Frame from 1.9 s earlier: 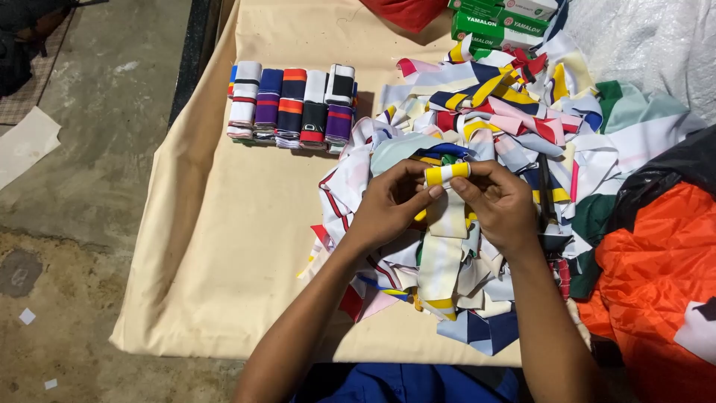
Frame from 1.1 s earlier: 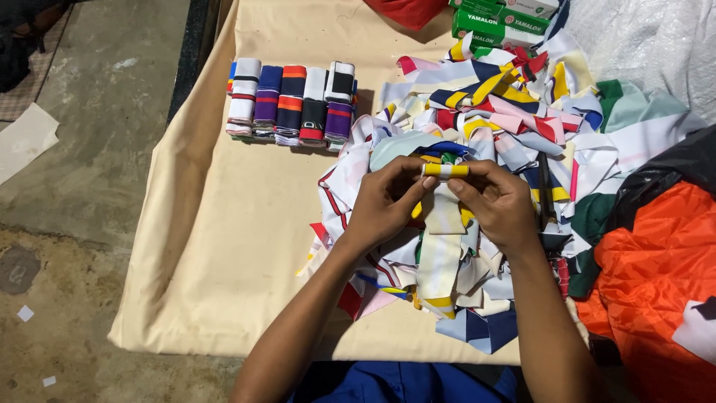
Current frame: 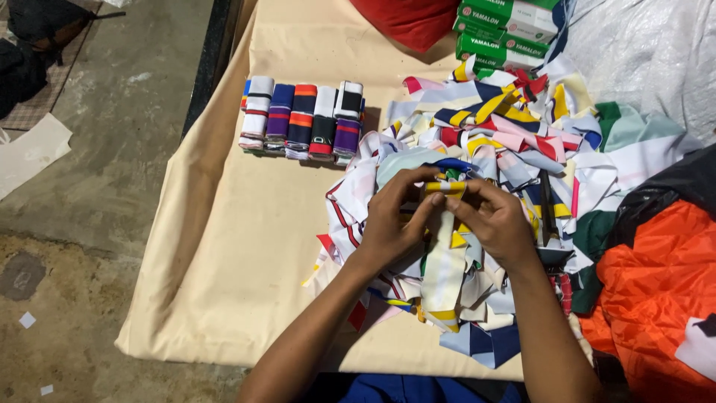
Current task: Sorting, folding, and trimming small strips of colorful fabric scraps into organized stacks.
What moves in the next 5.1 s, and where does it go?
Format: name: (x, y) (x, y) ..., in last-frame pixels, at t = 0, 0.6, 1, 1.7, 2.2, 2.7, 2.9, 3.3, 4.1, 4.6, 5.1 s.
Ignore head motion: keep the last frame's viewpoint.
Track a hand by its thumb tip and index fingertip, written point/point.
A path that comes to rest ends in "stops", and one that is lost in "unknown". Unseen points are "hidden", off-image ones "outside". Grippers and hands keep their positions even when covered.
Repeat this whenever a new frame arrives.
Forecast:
yellow and white striped fabric strip: (445, 193) (449, 186) (447, 189) (449, 195) (448, 207) (446, 198) (445, 195) (442, 191) (449, 196) (448, 200) (446, 192)
left hand: (439, 192)/(438, 168) (438, 194)/(440, 183) (441, 193)/(438, 178) (435, 194)/(442, 177) (419, 197)/(439, 187) (435, 194)/(439, 184) (439, 194)/(439, 174) (440, 194)/(438, 181) (427, 193)/(437, 178) (437, 193)/(441, 182) (440, 195)/(436, 169)
right hand: (449, 204)/(448, 194) (457, 200)/(456, 190) (457, 197)/(454, 186) (459, 201)/(455, 184) (461, 199)/(455, 191) (472, 191)/(455, 175) (457, 192)/(452, 186) (450, 199)/(449, 184) (461, 195)/(458, 181) stops

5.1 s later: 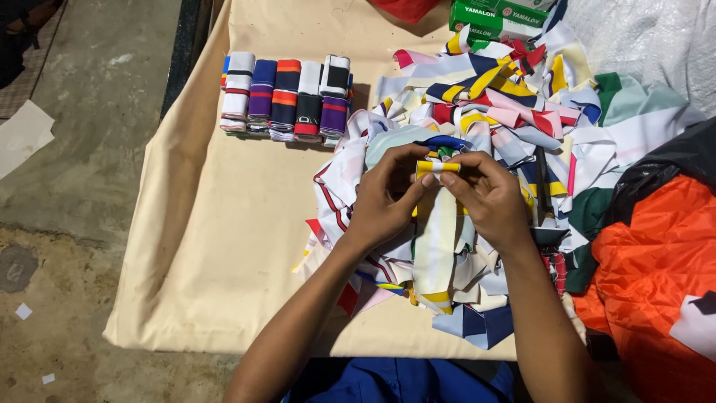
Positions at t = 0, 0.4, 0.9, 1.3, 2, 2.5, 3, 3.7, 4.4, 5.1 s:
left hand: (430, 176)/(427, 150) (432, 175)/(431, 165) (417, 175)/(432, 159) (428, 179)/(428, 165) (436, 182)/(433, 154) (415, 171)/(431, 158) (432, 175)/(432, 160) (422, 177)/(429, 159) (422, 170)/(425, 155) (428, 170)/(429, 153)
right hand: (447, 177)/(449, 163) (444, 180)/(445, 169) (454, 179)/(449, 168) (467, 184)/(449, 163) (449, 178)/(446, 166) (456, 178)/(452, 166) (443, 181)/(439, 167) (451, 181)/(452, 164) (447, 177)/(444, 162) (444, 178)/(440, 162)

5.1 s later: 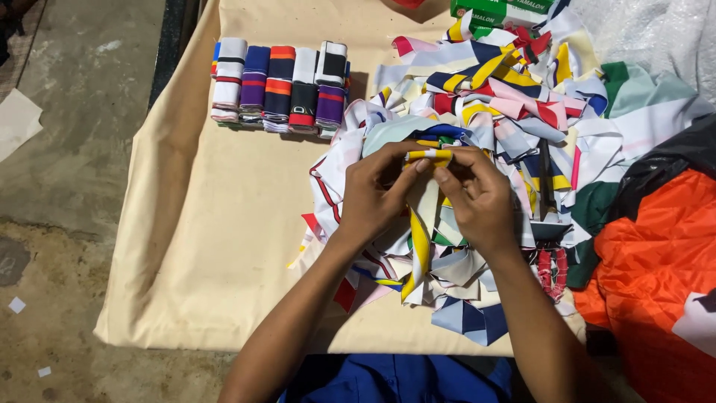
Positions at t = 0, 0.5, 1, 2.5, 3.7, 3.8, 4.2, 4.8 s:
yellow and white striped fabric strip: (428, 160) (481, 167) (470, 160) (442, 172) (446, 167) (461, 160) (474, 171) (442, 165)
left hand: (425, 163)/(426, 144) (442, 229)/(457, 214) (432, 180)/(429, 171) (424, 176)/(431, 153) (439, 188)/(418, 143) (450, 200)/(444, 173) (454, 233)/(461, 208) (392, 195)/(404, 194)
right hand: (442, 170)/(438, 154) (514, 143)/(523, 137) (499, 158)/(506, 147) (458, 170)/(458, 154) (459, 172)/(462, 153) (483, 166)/(481, 144) (510, 146)/(519, 134) (453, 173)/(456, 160)

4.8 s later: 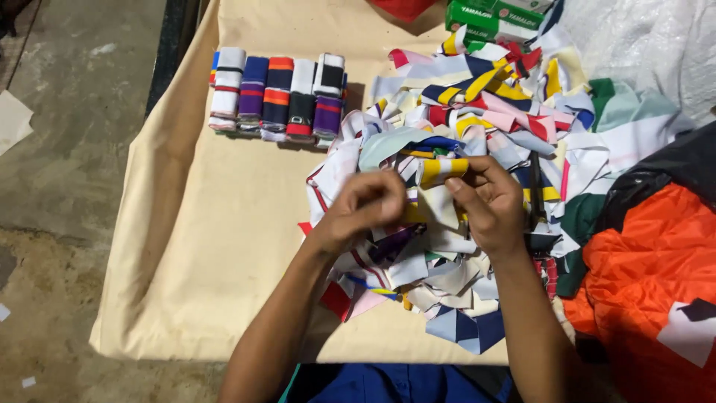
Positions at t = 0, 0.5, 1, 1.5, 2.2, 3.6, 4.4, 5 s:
yellow and white striped fabric strip: (442, 176) (439, 188) (424, 188) (435, 175) (440, 178) (432, 174) (443, 177) (433, 173)
left hand: (394, 206)/(405, 204) (422, 185)/(437, 171) (437, 197)/(420, 133) (428, 185)/(431, 163) (427, 182)/(432, 164) (429, 185)/(430, 164) (416, 178)/(422, 155) (423, 180)/(424, 159)
right hand: (453, 184)/(456, 170) (459, 187)/(457, 170) (443, 189)/(449, 165) (447, 184)/(458, 154) (470, 187)/(458, 165) (443, 184)/(441, 163) (460, 179)/(456, 163) (437, 191)/(439, 158)

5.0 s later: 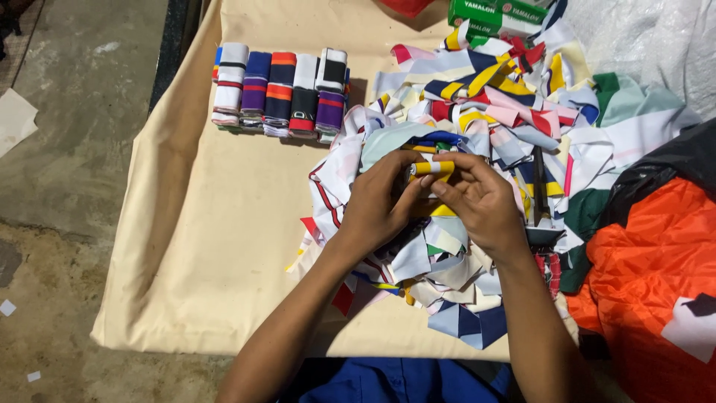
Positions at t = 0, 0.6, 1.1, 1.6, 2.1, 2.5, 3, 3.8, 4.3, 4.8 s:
yellow and white striped fabric strip: (433, 169) (443, 180) (435, 170) (415, 160) (318, 55) (306, 71) stops
left hand: (424, 176)/(425, 154) (423, 197)/(431, 158) (429, 182)/(425, 155) (388, 172)/(386, 159) (307, 117)/(291, 91) (308, 117)/(298, 88) (318, 121)/(300, 90) (416, 202)/(407, 188) (488, 247)/(497, 245) (460, 212)/(472, 155)
right hand: (437, 186)/(439, 154) (459, 190)/(454, 163) (446, 180)/(448, 160) (426, 155)/(424, 140) (313, 37)/(308, 36) (298, 54)/(292, 51) (321, 65)/(308, 40) (414, 181)/(395, 173) (498, 203)/(488, 193) (517, 209)/(526, 178)

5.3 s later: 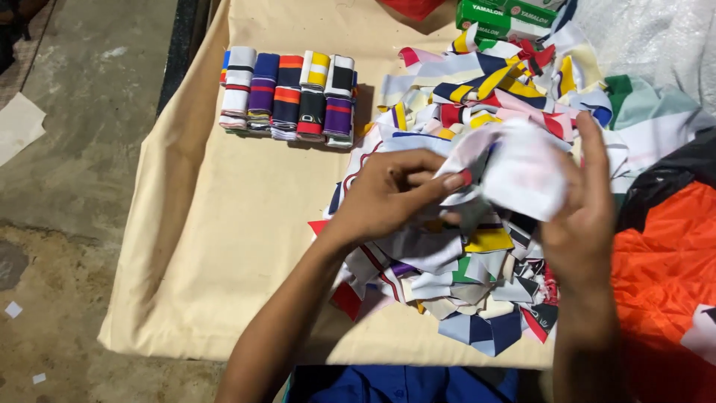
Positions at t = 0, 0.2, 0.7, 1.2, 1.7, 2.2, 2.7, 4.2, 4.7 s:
white fabric strip with wide red and black stripes: (509, 168) (536, 155) (465, 175) (459, 191) (471, 211) (470, 218) (546, 219) (400, 224) (452, 276)
left hand: (458, 183)/(457, 187) (523, 184)/(543, 126) (459, 143)/(452, 139) (439, 141)/(430, 190) (443, 138)/(433, 181) (488, 135)/(488, 163) (613, 221)/(576, 246) (401, 256)/(388, 195) (479, 287)/(504, 231)
right hand: (522, 184)/(585, 118) (495, 241)/(507, 175) (475, 214)/(500, 184) (487, 239)/(472, 231) (487, 247)/(459, 254) (448, 290)/(442, 296) (488, 286)/(507, 255) (457, 254)/(445, 250) (482, 255)/(493, 247)

